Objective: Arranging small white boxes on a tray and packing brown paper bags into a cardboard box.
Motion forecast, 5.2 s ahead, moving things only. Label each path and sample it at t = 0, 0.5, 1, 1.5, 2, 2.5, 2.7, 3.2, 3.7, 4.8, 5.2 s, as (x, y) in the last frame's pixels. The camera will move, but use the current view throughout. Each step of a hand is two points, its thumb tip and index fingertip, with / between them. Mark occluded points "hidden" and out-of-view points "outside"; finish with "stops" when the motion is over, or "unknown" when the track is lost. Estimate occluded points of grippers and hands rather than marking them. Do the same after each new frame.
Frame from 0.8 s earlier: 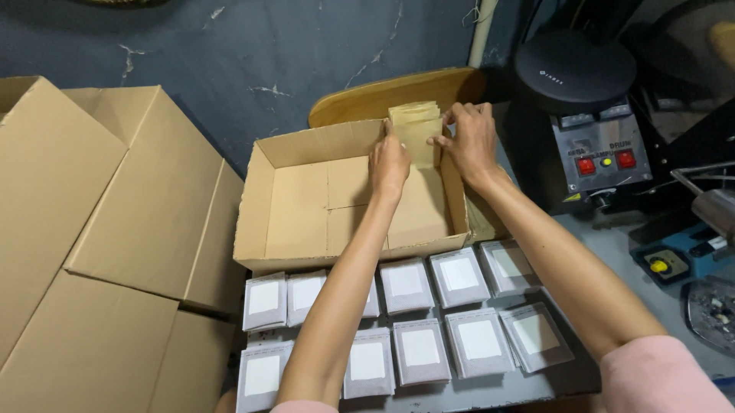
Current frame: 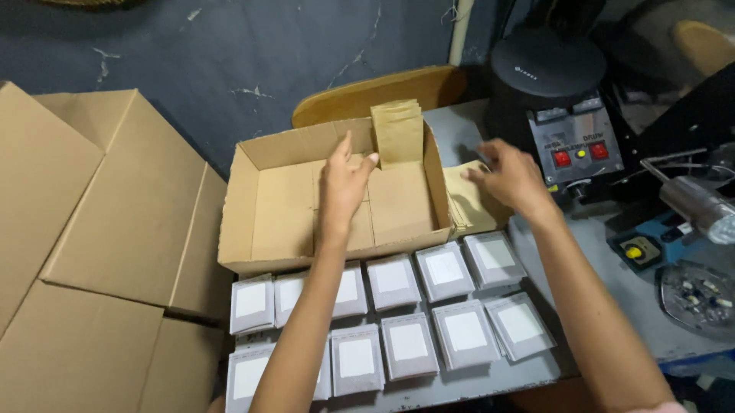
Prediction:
flat brown paper bag: (474, 196) (476, 198) (469, 277) (415, 326) (418, 341) (416, 343) (413, 345) (396, 345) (398, 350) (399, 372) (396, 387)
left hand: (373, 158)/(348, 132) (342, 251)/(318, 215) (439, 325)/(421, 288) (386, 339)/(389, 324) (377, 334)/(382, 347) (378, 340)/(380, 357) (375, 344)/(377, 361) (363, 353)/(366, 369) (364, 365)/(369, 368) (366, 383)/(369, 375) (351, 386)/(360, 384)
right hand: (465, 178)/(477, 151) (486, 216)/(506, 178) (472, 291)/(482, 277) (472, 324)/(466, 331) (470, 351)/(471, 352) (473, 349)/(474, 338) (470, 351)/(480, 331) (454, 353)/(459, 331) (445, 348)/(446, 351) (469, 377)/(451, 361) (456, 386)/(429, 377)

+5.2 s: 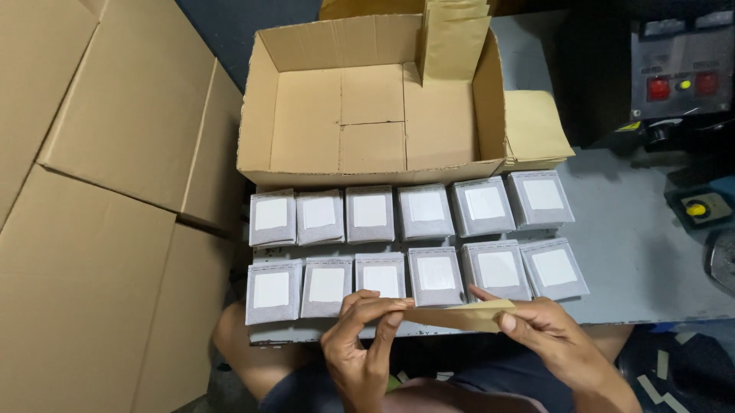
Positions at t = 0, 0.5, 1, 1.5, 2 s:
flat brown paper bag: (457, 315) (468, 299) (472, 300) (444, 273) (440, 256)
left hand: (395, 309)/(404, 308) (419, 318)/(394, 280) (407, 294)/(397, 260) (474, 303)/(392, 225) (465, 274)/(393, 221)
right hand: (498, 319)/(465, 308) (519, 291)/(488, 282) (521, 310)/(491, 291) (467, 335)/(455, 297) (529, 313)/(517, 283)

